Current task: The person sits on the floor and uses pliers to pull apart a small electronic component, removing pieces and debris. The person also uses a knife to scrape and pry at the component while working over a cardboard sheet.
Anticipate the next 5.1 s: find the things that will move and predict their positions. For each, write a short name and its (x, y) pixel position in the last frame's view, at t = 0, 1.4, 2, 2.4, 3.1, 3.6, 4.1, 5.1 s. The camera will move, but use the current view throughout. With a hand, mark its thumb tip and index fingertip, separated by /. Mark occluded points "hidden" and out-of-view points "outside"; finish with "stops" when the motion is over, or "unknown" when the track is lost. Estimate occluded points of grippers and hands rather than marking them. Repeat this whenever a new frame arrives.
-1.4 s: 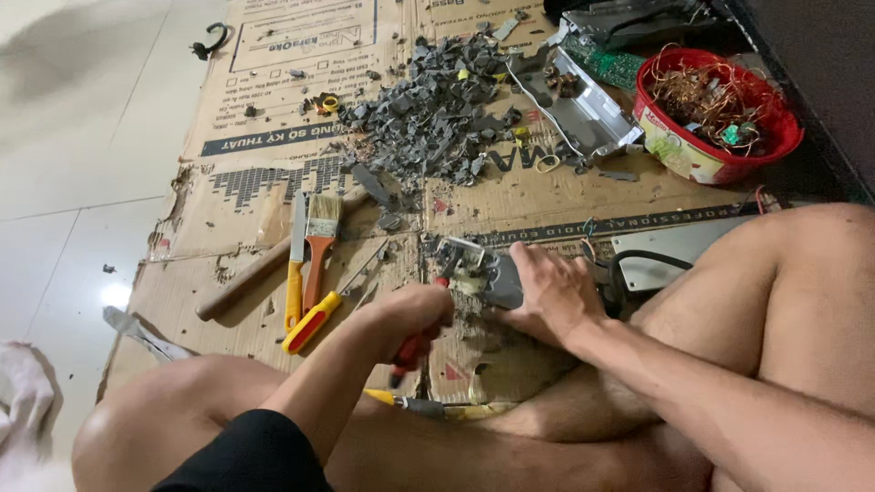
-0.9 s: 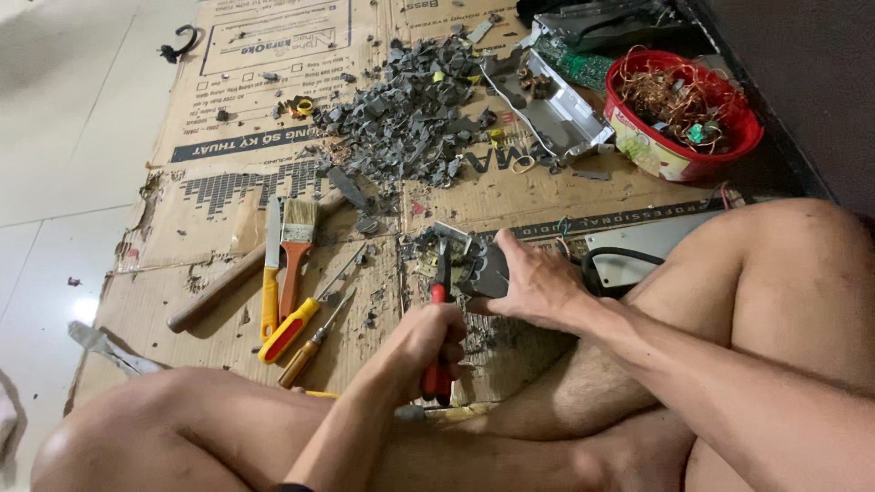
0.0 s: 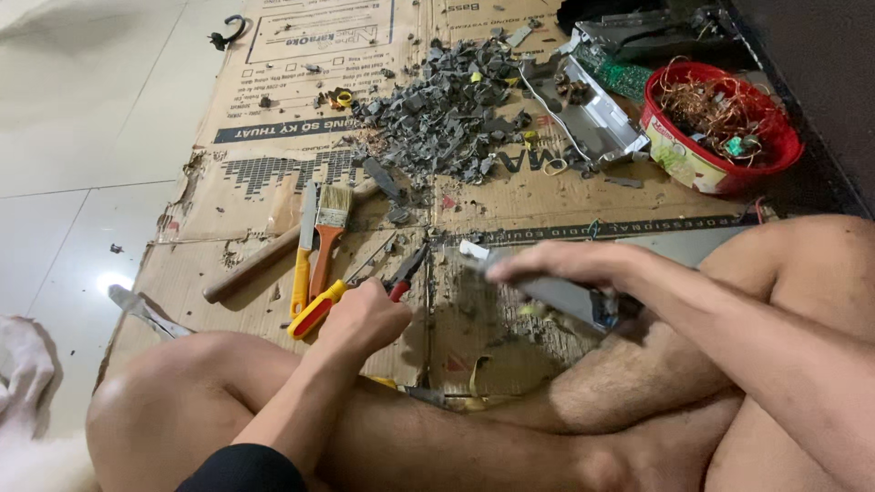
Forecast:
gray electronic component: (544, 290) (504, 254) (506, 253) (509, 258) (505, 259) (508, 261) (513, 254) (491, 271)
red and black pliers: (399, 284) (386, 259) stops
orange-handled paintbrush: (330, 234) (381, 185) (415, 231) (452, 255) (339, 238) (329, 233) stops
yellow and black utility knife: (392, 385) (392, 385) (392, 385) (392, 385) (392, 385) (392, 385) (392, 385) (354, 355)
left hand: (407, 300)/(386, 307) (399, 227)/(400, 247) (405, 243)/(411, 270) (441, 259)/(453, 284) (368, 269)/(354, 280) (368, 294)/(353, 291) (362, 278)/(346, 276) (417, 331)/(409, 343)
right hand: (482, 273)/(501, 286) (497, 292)/(522, 249) (509, 292)/(523, 244) (508, 292)/(519, 248) (487, 293)/(505, 257) (467, 243)/(493, 256) (499, 210)/(504, 243) (468, 249)/(505, 249)

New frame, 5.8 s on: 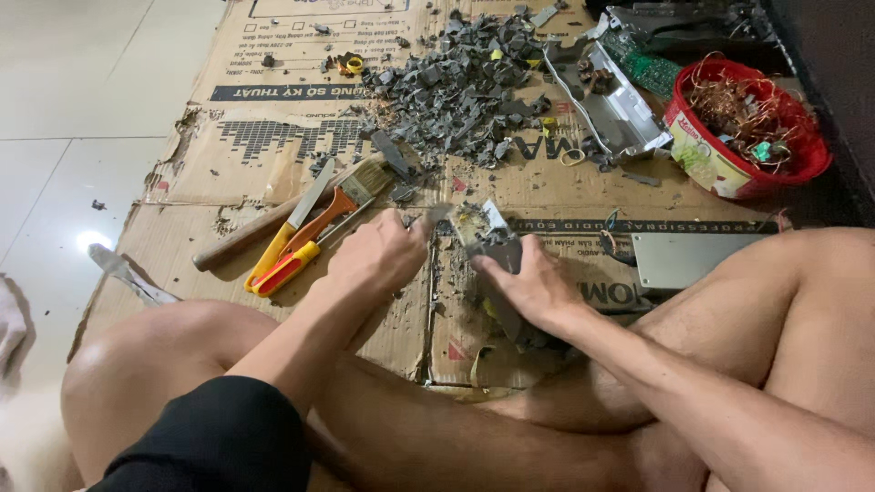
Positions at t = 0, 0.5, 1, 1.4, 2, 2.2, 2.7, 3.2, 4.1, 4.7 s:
gray electronic component: (495, 256) (485, 276) stops
yellow and black utility knife: (390, 253) (359, 268) (329, 266) (356, 275) (341, 278) (355, 279) (334, 272) (356, 277) (352, 277) (329, 274)
left hand: (416, 211)/(403, 227) (395, 254)/(381, 275) (375, 267)/(379, 262) (391, 283)/(385, 288) (385, 268)/(381, 274) (401, 276)/(389, 296) (385, 268)/(384, 276) (408, 278)/(398, 298) (406, 281)/(394, 296) (384, 264)/(377, 275)
right hand: (478, 258)/(506, 259) (492, 310)/(484, 260) (492, 296)/(481, 252) (490, 294)/(479, 251) (491, 296)/(475, 245) (490, 293)/(474, 243) (493, 298)/(474, 244) stops

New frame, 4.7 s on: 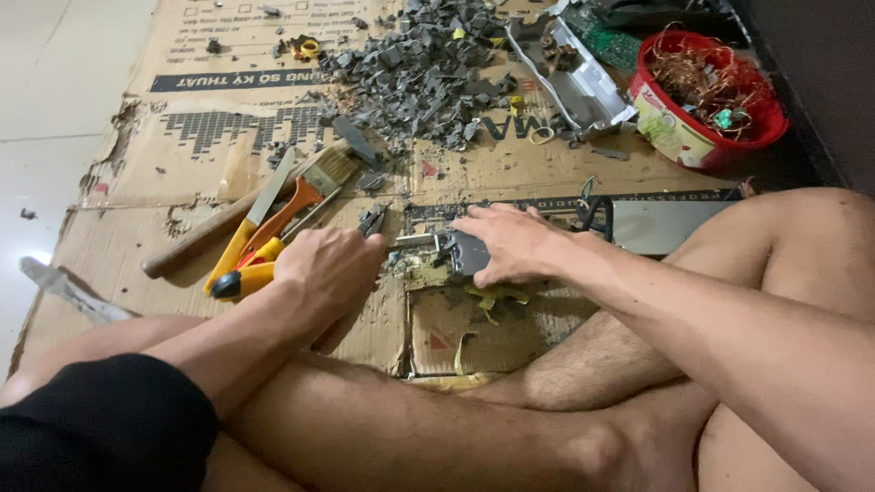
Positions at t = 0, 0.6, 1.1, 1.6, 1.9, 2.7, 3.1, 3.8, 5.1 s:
yellow and black utility knife: (301, 267) (306, 267) (292, 256) (291, 265) (292, 263) (292, 267) (305, 273) (315, 279) (305, 277)
left hand: (360, 253)/(354, 265) (376, 255)/(366, 276) (354, 251)/(352, 262) (354, 254)/(349, 271) (350, 250)/(349, 257) (355, 251)/(347, 263) (366, 271)/(361, 283) (374, 275)/(373, 286) (355, 269)/(351, 284)

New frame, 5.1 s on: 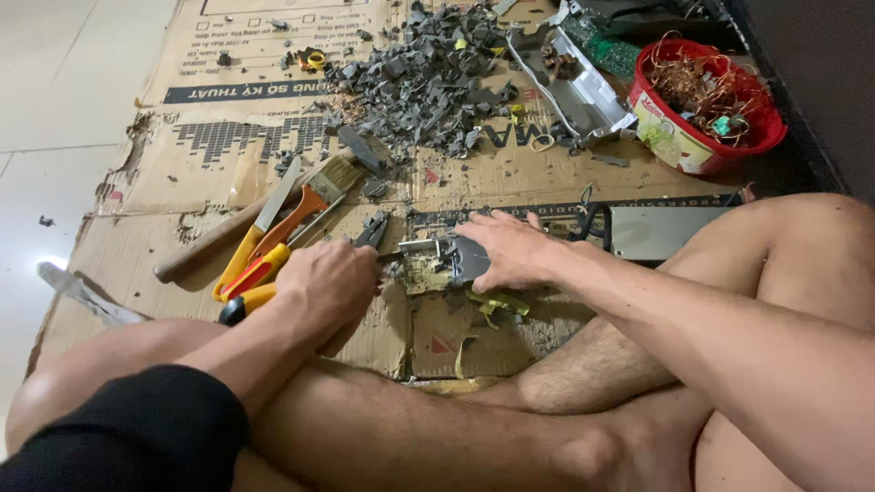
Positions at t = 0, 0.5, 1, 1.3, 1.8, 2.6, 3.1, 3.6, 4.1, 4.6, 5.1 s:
gray electronic component: (463, 260) (463, 259) (464, 259) (463, 261) (463, 259) (489, 213) (514, 229) (507, 240) stops
orange-handled paintbrush: (310, 201) (310, 201) (310, 201) (310, 201) (310, 201) (308, 204) (312, 191) (399, 196) (394, 194) (446, 241) (423, 231)
yellow and black utility knife: (308, 283) (312, 280) (308, 277) (336, 281) (310, 283) (283, 283) stops
left hand: (358, 275)/(354, 290) (363, 274)/(362, 280) (353, 271)/(358, 279) (389, 281)/(375, 298) (369, 280)/(361, 289) (349, 243)/(316, 257) (318, 225)/(292, 214) (402, 213)/(395, 227) (399, 203)/(401, 225) (438, 243)/(429, 268) (415, 234)/(412, 258)
right hand: (477, 291)/(459, 233) (479, 288)/(459, 234) (480, 289)/(460, 233) (476, 292)/(460, 234) (478, 288)/(458, 233) (480, 249)/(516, 201) (526, 272)/(545, 228) (519, 289)/(534, 234) (519, 288)/(531, 234) stops

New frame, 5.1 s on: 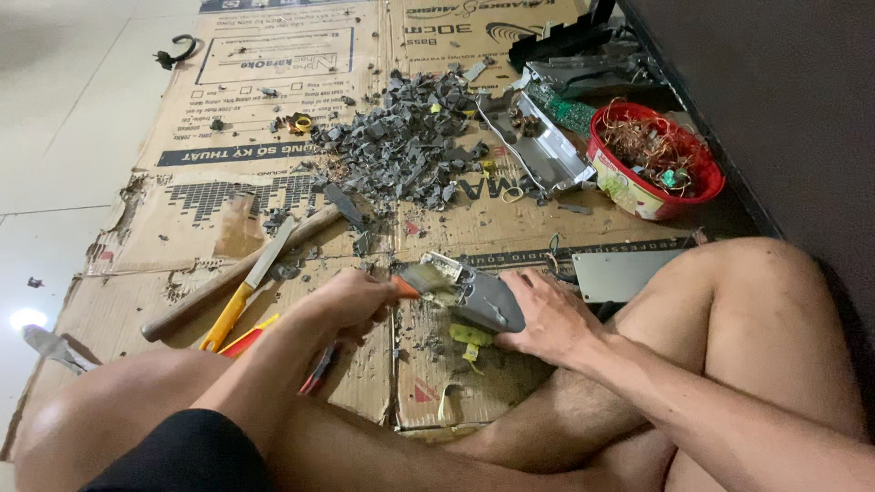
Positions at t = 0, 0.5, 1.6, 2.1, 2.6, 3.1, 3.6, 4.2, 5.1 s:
orange-handled paintbrush: (403, 286) (398, 275) (426, 292) (405, 293) (383, 275) (306, 260) (299, 280) stops
yellow and black utility knife: (271, 364) (271, 364) (271, 364) (271, 364) (271, 364) (264, 363) (261, 363) (304, 308) (282, 344)
yellow and red screwdriver: (249, 338) (249, 338) (249, 338) (249, 338) (249, 338) (249, 338) (249, 338) (236, 354) (249, 344)
thin wooden-handled tool: (292, 375) (292, 375) (292, 375) (292, 375) (292, 375) (292, 375) (292, 375) (292, 375) (321, 368)
left hand: (395, 290)/(393, 312) (380, 286)/(368, 302) (409, 295)/(401, 314) (383, 300)/(378, 313) (371, 289)/(365, 311) (309, 293)/(294, 283) (336, 332)/(327, 330) (307, 313)/(292, 305) (321, 349)/(309, 358)
right hand: (496, 331)/(501, 280) (496, 343)/(497, 283) (498, 341)/(501, 275) (495, 323)/(495, 261) (501, 315)/(513, 258) (501, 320)/(507, 263) (491, 323)/(494, 265) stops

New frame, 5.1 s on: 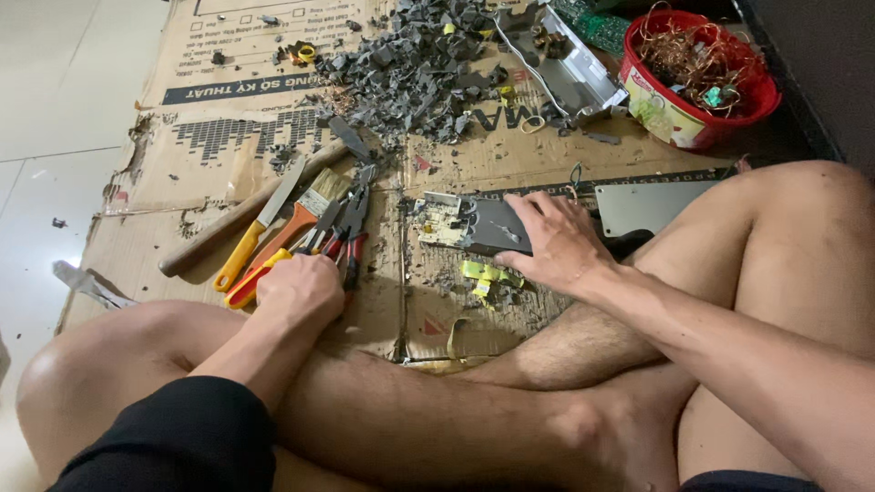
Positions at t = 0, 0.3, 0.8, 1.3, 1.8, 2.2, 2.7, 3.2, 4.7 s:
gray electronic component: (488, 225) (487, 227) (480, 241) (478, 236) (479, 234) (481, 237) (481, 234) (480, 235) (478, 240)
thin wooden-handled tool: (330, 303) (339, 300) (349, 265) (399, 272) (403, 233) (370, 282) hidden hidden (442, 264)
left hand: (330, 285)/(320, 294) (334, 265)/(322, 275) (371, 251)/(371, 269) (434, 253)/(446, 254) (432, 245)/(434, 253) (445, 230)/(450, 235) (452, 237)/(445, 251) (450, 222)/(443, 232) (447, 260)/(458, 265)
right hand: (498, 257)/(507, 200) (499, 260)/(508, 204) (474, 268)/(499, 212) (453, 263)/(483, 219) (462, 264)/(483, 217) (460, 263)/(483, 217) (465, 260)/(481, 217) (460, 262)/(481, 218) (458, 267)/(481, 216)

